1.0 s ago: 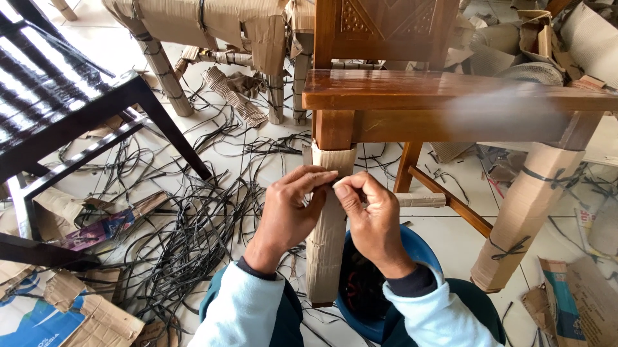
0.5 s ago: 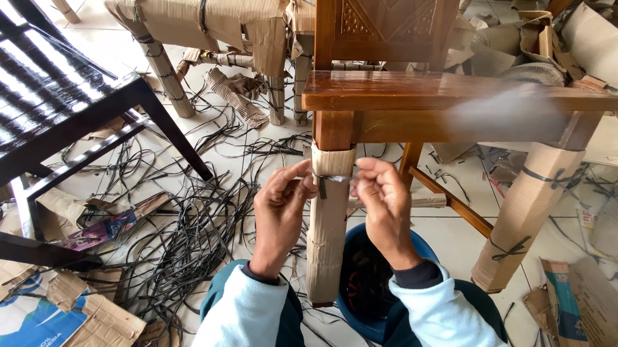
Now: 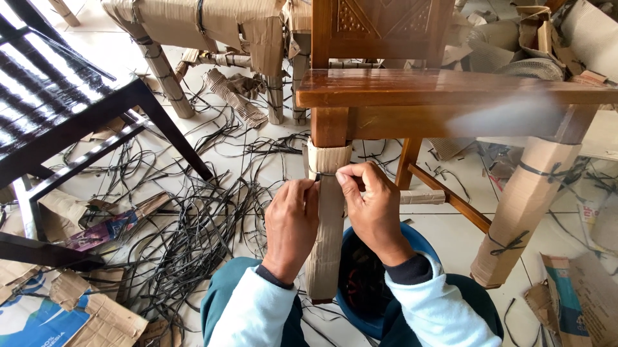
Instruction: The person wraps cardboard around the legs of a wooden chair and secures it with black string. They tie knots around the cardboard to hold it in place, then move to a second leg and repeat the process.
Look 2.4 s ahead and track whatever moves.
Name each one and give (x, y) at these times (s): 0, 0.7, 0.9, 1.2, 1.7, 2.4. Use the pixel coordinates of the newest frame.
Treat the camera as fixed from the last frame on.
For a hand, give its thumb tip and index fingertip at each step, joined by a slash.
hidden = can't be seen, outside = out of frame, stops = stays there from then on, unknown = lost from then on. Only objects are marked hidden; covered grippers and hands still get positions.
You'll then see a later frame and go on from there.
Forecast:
left hand: (317, 186)/(313, 187) (318, 186)/(312, 192) (314, 183)/(313, 195) (314, 179)/(322, 190) (294, 164)/(306, 172) (302, 160)/(310, 175)
right hand: (342, 173)/(341, 173) (339, 173)/(344, 180) (333, 178)/(338, 184) (335, 174)/(341, 186) (339, 172)/(341, 193) (324, 177)/(326, 192)

